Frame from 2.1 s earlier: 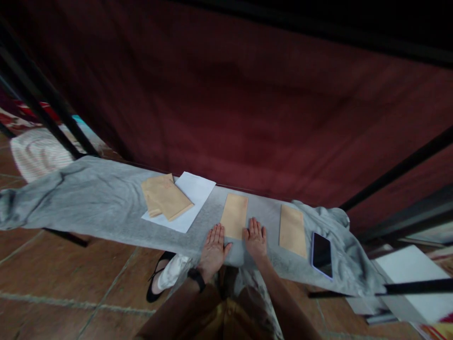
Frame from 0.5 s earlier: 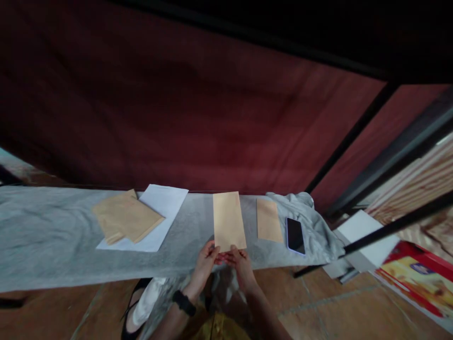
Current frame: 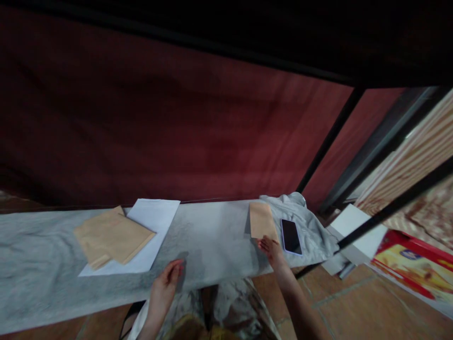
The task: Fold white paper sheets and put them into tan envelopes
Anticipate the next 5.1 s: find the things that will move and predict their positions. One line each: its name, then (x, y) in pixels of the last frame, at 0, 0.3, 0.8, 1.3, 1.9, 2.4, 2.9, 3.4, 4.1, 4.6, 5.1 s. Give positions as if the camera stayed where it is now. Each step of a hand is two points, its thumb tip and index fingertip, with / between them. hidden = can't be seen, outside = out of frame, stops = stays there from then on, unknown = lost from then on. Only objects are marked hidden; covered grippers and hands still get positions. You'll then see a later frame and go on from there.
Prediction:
white paper sheet: (139, 238) (139, 238) (139, 238) (139, 234) (145, 239) (199, 239) (206, 240) stops
left hand: (180, 266)/(181, 264) (151, 275)/(155, 269) (152, 269)/(148, 262) (142, 269)/(146, 268) (164, 262)/(171, 258) (222, 271)/(225, 266) (204, 266)/(200, 252) (207, 258)/(208, 243) (209, 243)/(207, 231) (204, 223)/(205, 215) (196, 219)/(193, 211)
right hand: (263, 234)/(263, 241) (264, 235)/(264, 242) (258, 246)/(258, 247) (257, 247)/(257, 248) (255, 249)/(256, 248) (221, 252)/(220, 257) (231, 252)/(228, 255) (210, 252)/(209, 241) (226, 247)/(227, 234) (209, 221)/(208, 215) (215, 215)/(219, 208)

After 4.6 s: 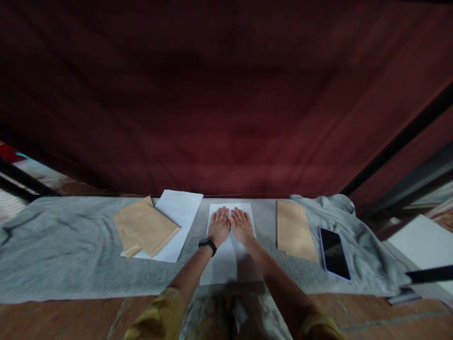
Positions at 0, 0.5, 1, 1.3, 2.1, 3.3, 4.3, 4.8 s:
left hand: (227, 221)/(228, 211) (219, 215)/(216, 206) (226, 240)/(224, 226) (221, 250)/(219, 234) (231, 272)/(227, 253) (223, 242)/(217, 228) (216, 246)/(211, 232) (216, 246)/(211, 232)
right hand: (232, 219)/(231, 212) (239, 213)/(243, 204) (237, 220)/(240, 211) (238, 252)/(240, 237) (241, 271)/(240, 253) (251, 273)/(252, 253) (238, 227)/(240, 216) (230, 220)/(233, 211)

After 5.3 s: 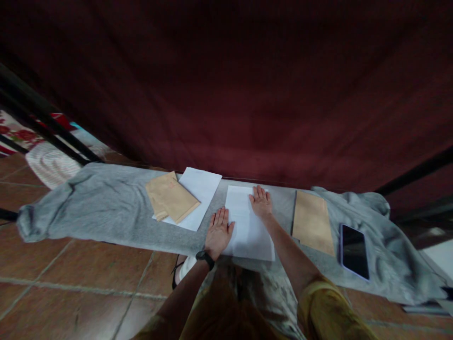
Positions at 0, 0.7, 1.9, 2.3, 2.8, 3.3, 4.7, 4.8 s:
left hand: (232, 224)/(227, 211) (232, 223)/(227, 210) (241, 206)/(237, 196) (237, 205)/(233, 194) (238, 203)/(233, 193) (247, 196)/(244, 187) (239, 238)/(238, 223) (237, 238)/(233, 223)
right hand: (252, 196)/(255, 188) (259, 208)/(264, 199) (256, 213)/(260, 203) (262, 209)/(268, 201) (249, 201)/(251, 192) (251, 197)/(252, 190) (248, 236)/(250, 223) (253, 237)/(255, 223)

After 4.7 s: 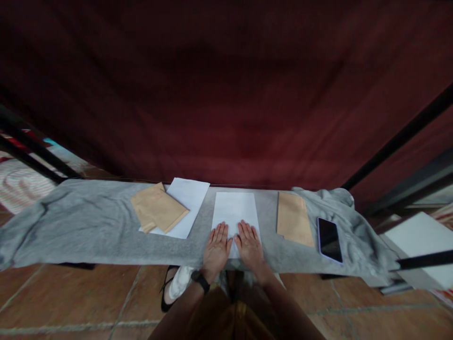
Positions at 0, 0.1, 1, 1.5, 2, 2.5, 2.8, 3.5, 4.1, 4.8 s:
left hand: (229, 242)/(227, 227) (226, 241)/(222, 227) (229, 251)/(229, 234) (227, 251)/(223, 235) (218, 249)/(214, 234) (234, 244)/(235, 229) (229, 237)/(227, 223) (233, 221)/(231, 211) (223, 214)/(218, 205) (231, 201)/(230, 193)
right hand: (238, 238)/(238, 226) (242, 239)/(243, 226) (242, 248)/(242, 232) (247, 251)/(248, 236) (256, 252)/(259, 235) (241, 241)/(239, 228) (241, 239)/(241, 227) (242, 221)/(243, 211) (248, 214)/(251, 205) (237, 201)/(239, 194)

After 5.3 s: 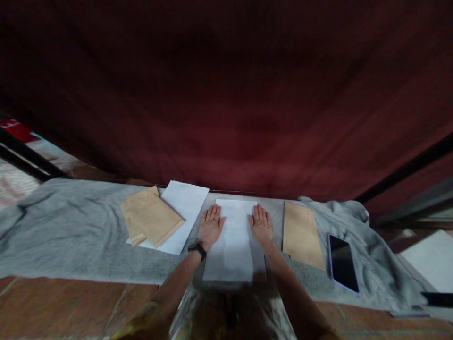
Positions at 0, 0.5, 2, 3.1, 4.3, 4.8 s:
white paper sheet: (236, 237) (236, 237) (239, 246) stops
left hand: (222, 219)/(220, 208) (217, 267)/(216, 249) (210, 258)/(209, 244) (234, 251)/(234, 235) (223, 242)/(219, 226) (239, 241)/(237, 225)
right hand: (251, 217)/(255, 207) (257, 254)/(260, 238) (264, 261)/(260, 260) (249, 251)/(249, 236) (253, 244)/(258, 230) (254, 245)/(258, 231)

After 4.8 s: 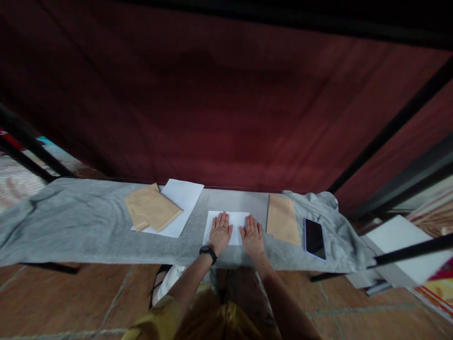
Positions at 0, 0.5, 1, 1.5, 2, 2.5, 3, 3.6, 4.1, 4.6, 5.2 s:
left hand: (230, 227)/(229, 215) (226, 228)/(229, 217) (221, 224)/(220, 213) (213, 227)/(211, 216) (226, 245)/(228, 232) (227, 250)/(221, 234) (227, 250)/(224, 233) (230, 229)/(230, 220) (228, 223)/(225, 213) (217, 227)/(212, 216) (225, 238)/(224, 226)
right hand: (243, 229)/(247, 218) (229, 224)/(228, 216) (232, 224)/(235, 214) (243, 229)/(248, 218) (227, 241)/(227, 229) (243, 247)/(246, 232) (239, 238)/(240, 223) (233, 231)/(231, 221) (233, 224)/(234, 214) (242, 225)/(247, 216) (235, 241)/(235, 229)

